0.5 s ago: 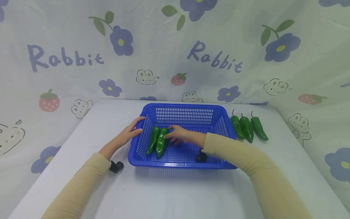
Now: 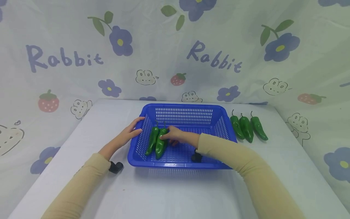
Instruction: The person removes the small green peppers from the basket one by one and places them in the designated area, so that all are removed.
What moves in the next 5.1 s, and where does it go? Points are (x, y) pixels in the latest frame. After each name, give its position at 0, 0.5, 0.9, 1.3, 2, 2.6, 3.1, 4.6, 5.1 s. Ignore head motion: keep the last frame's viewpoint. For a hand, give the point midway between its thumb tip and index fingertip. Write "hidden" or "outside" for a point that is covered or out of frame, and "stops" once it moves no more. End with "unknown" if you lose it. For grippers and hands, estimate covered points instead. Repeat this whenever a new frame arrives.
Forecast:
green pepper: (161, 143) (162, 144) (162, 144) (167, 142) (181, 136) (197, 128) (220, 124) (254, 157) (254, 163)
right hand: (157, 135) (156, 137) (156, 136) (161, 133) (173, 125) (190, 117) (214, 112) (250, 146) (249, 154)

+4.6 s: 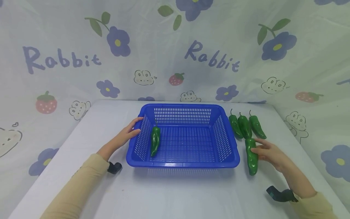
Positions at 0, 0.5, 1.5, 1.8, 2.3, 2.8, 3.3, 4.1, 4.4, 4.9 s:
right hand: (248, 145) (247, 153) (250, 141) (244, 127) (214, 113) (186, 112) (163, 123) (150, 133) (148, 133) (147, 134)

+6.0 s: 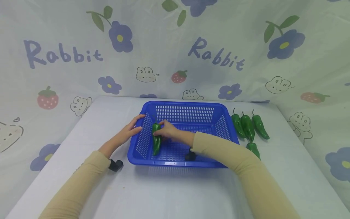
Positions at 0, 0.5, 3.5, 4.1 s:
green pepper: (156, 139) (169, 132) (270, 146) (269, 155)
right hand: (149, 131) (163, 123) (268, 135) (265, 147)

